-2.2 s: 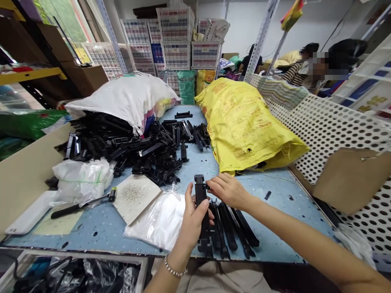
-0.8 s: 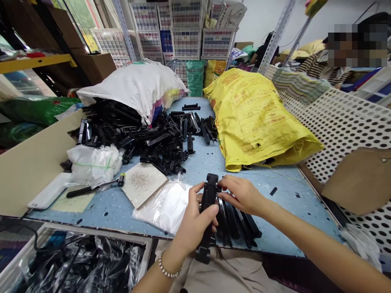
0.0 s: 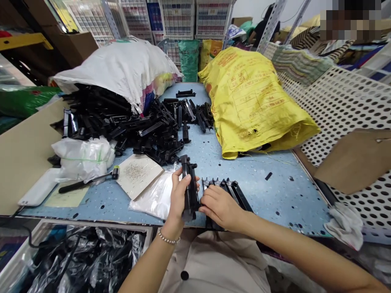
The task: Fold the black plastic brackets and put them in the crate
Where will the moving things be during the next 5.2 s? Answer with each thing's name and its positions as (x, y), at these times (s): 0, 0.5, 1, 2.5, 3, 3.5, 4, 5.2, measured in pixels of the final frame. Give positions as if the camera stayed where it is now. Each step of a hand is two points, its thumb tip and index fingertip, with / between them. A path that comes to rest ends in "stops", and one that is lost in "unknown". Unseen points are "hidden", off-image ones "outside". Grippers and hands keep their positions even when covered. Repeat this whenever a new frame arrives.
pair of black plastic brackets: (189, 187) (214, 198) (217, 199) stops
pair of black plastic brackets: (186, 134) (186, 134) (189, 130) (188, 184) (188, 191) (199, 195) (202, 191) (193, 175)
left hand: (190, 175)/(185, 169) (209, 196)/(207, 182) (199, 182)/(196, 172) (193, 180)/(184, 164) (191, 186)/(183, 173) (196, 184)/(196, 179) (187, 197)/(188, 187) (177, 198)/(174, 202)
right hand: (200, 212)/(204, 210) (238, 189)/(228, 179) (188, 134)/(190, 137) (200, 190)/(204, 183) (203, 208)/(205, 207) (250, 187)/(244, 176) (204, 217)/(203, 202) (199, 184)/(191, 188)

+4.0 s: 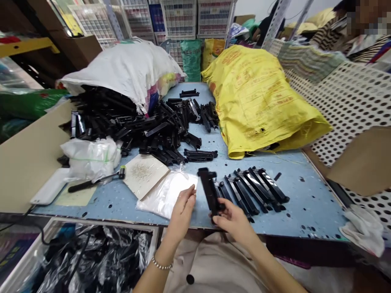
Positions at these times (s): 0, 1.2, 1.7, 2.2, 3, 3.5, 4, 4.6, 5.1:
pair of black plastic brackets: (227, 195) (227, 195) (227, 195) (227, 195) (227, 195) (214, 201) (205, 183) (191, 213) (148, 232)
pair of black plastic brackets: (210, 192) (201, 175) (196, 178) (184, 200) hidden hidden hidden hidden hidden
clear plastic bag: (168, 194) (165, 196) (171, 198) (177, 197) hidden hidden hidden hidden hidden
clear plastic bag: hidden hidden hidden hidden (167, 197) (167, 197) (170, 196) (167, 197) (155, 228)
left hand: (194, 198)/(195, 187) (184, 199)/(181, 202) (162, 199)/(173, 186) (176, 221)/(191, 197) (134, 257)/(130, 252) (181, 214)/(182, 213) (179, 196)/(180, 199) (168, 206)/(177, 187) (147, 271)/(165, 249)
right hand: (212, 218)/(210, 203) (206, 185)/(198, 188) (203, 190)/(196, 194) (194, 201)/(189, 216) (187, 230)/(181, 226) (220, 216)/(223, 196) (210, 195)/(204, 194) (206, 213)/(194, 224) (190, 246)/(178, 226)

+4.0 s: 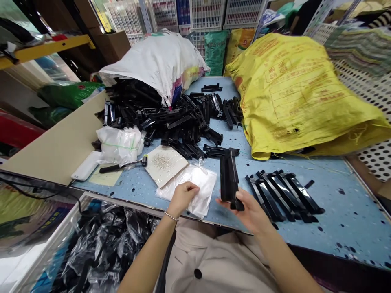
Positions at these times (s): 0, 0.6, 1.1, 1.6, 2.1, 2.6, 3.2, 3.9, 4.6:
pair of black plastic brackets: (230, 179) (213, 207) (173, 217) hidden hidden hidden hidden hidden hidden
pair of black plastic brackets: (264, 198) (264, 198) (264, 198) (262, 196) (230, 185) (213, 175) (197, 192) hidden hidden
pair of black plastic brackets: (285, 196) (285, 196) (285, 196) (285, 196) (285, 196) (285, 196) (285, 196) (285, 196) (261, 191)
clear plastic bag: (191, 188) (191, 188) (178, 215) hidden hidden hidden hidden hidden hidden
clear plastic bag: hidden hidden (190, 188) (190, 188) (190, 189) (191, 189) (197, 192) hidden hidden
left hand: (198, 189)/(198, 192) (189, 197)/(198, 180) (167, 253)/(185, 237) (151, 257)/(150, 260) (203, 191)/(201, 194) (187, 192)/(196, 187) (204, 225)/(215, 207) (109, 229)/(109, 225) (206, 197)/(206, 195)
right hand: (234, 192)/(226, 191) (226, 210)/(213, 219) (213, 239)/(199, 218) (263, 212)/(269, 200) (233, 196)/(228, 189) (219, 187)/(215, 185) (211, 222)/(202, 204) (216, 215)/(210, 209) (270, 198)/(266, 187)

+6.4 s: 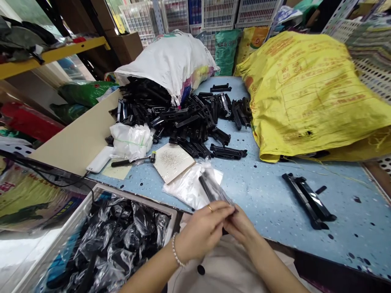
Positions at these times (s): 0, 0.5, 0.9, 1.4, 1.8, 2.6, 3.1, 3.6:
pair of black plastic brackets: (214, 192) (150, 238) (115, 214) hidden hidden hidden hidden hidden
pair of black plastic brackets: (309, 200) (309, 200) (309, 200) (298, 189) (278, 192) (232, 177) (222, 173) (231, 172)
clear plastic bag: (213, 190) (143, 234) (115, 214) hidden hidden hidden hidden hidden
left hand: (216, 218)/(232, 204) (160, 264)/(169, 250) (128, 216)/(127, 211) (174, 219)/(172, 227) (209, 196)/(207, 200) (205, 191)/(201, 195) (198, 187)/(196, 191) (204, 190)/(202, 193)
right hand: (219, 204)/(217, 204) (202, 234)/(193, 222) (209, 224)/(203, 218) (298, 198)/(304, 188) (279, 205)/(285, 196) (236, 184)/(230, 184) (225, 178)/(221, 179) (235, 180)/(231, 178)

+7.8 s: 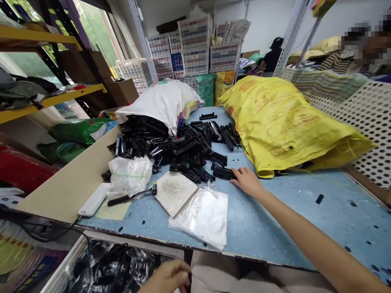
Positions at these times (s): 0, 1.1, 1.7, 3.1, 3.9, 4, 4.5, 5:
pair of black plastic brackets: (224, 173) (248, 196) (295, 214) stops
pair of black plastic brackets: (218, 159) (218, 159) (222, 157) (269, 220) (288, 191) stops
pair of black plastic brackets: hidden (213, 149) (213, 149) (216, 150) (247, 185) (241, 184) (256, 219) (257, 231)
pair of black plastic brackets: hidden hidden hidden hidden (238, 133) (238, 133) (236, 132) (237, 163)
left hand: (188, 274)/(190, 276) (246, 187)/(246, 190) (269, 213)/(262, 199) (261, 211)/(253, 197) (248, 183)/(240, 176) (239, 180)/(239, 179) (249, 217)/(241, 201) (230, 162)/(230, 166)
right hand: (232, 176)/(232, 169) (260, 226)/(253, 216) (227, 162)/(226, 156) (215, 157)/(216, 156) (254, 173)/(249, 187) (253, 199)/(247, 203) (236, 142)/(236, 140) (246, 197)/(240, 181)

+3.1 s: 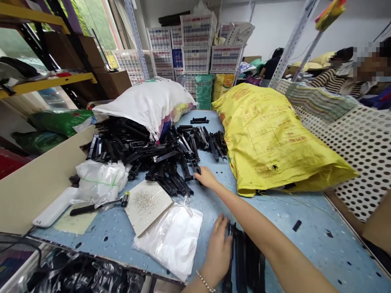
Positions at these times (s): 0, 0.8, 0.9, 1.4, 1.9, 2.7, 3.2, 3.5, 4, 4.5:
pair of black plastic brackets: (194, 164) (210, 220) (204, 218) (222, 251) (220, 267) (220, 267) (220, 267) (220, 267) hidden hidden
pair of black plastic brackets: hidden (216, 152) (216, 152) (218, 147) (201, 194) (197, 215) (224, 250) (217, 257) (217, 257) hidden
pair of black plastic brackets: hidden hidden hidden hidden (194, 149) (194, 149) (195, 148) (201, 164) (205, 209) (217, 247)
left hand: (231, 238)/(227, 220) (217, 212)/(212, 199) (209, 206)/(210, 204) (219, 244)/(214, 223) (203, 183)/(205, 185) (194, 201)/(198, 201) (214, 240)/(212, 220) (198, 214)/(194, 201) (204, 209)/(202, 197) (225, 233)/(221, 236)
right hand: (195, 171)/(197, 169) (226, 201)/(220, 214) (218, 233)/(214, 232) (219, 155)/(220, 153) (214, 225)/(210, 207) (206, 236)/(212, 242) (195, 156)/(198, 153) (207, 170)/(205, 175) (222, 231)/(218, 226) (222, 218)/(219, 213)

